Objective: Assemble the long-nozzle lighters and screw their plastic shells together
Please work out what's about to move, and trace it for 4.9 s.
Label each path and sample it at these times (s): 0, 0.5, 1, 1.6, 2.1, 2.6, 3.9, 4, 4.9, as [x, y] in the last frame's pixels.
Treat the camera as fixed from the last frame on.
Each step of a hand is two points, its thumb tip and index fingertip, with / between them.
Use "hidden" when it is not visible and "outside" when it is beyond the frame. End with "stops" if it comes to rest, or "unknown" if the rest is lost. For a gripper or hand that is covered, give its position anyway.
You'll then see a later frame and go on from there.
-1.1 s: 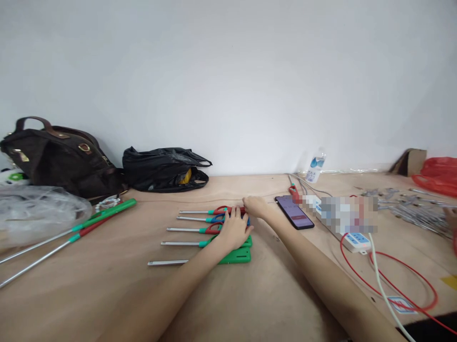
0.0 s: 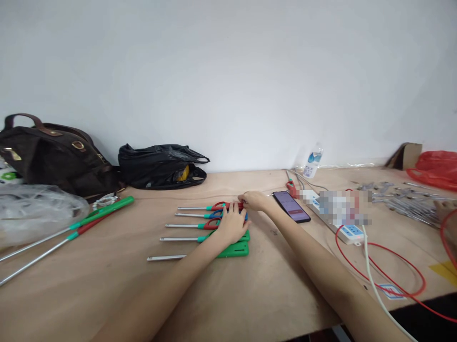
small purple-handled screwdriver: [241, 199] [243, 200] [248, 195] [273, 222] [256, 201] [256, 210] hidden hidden hidden
left hand: [249, 221]/[245, 211] [250, 220]/[246, 211] [249, 221]/[246, 209] [249, 221]/[245, 208] [249, 220]/[245, 208] [248, 220]/[245, 209] [244, 223]/[240, 204] [241, 249]/[238, 220] [224, 230]/[229, 219]
right hand: [245, 205]/[242, 204] [242, 204]/[244, 203] [250, 200]/[246, 199] [278, 228]/[273, 231] [257, 206]/[253, 207] [269, 225]/[266, 226] [255, 209]/[253, 212] [250, 216]/[246, 215] [257, 213]/[253, 216]

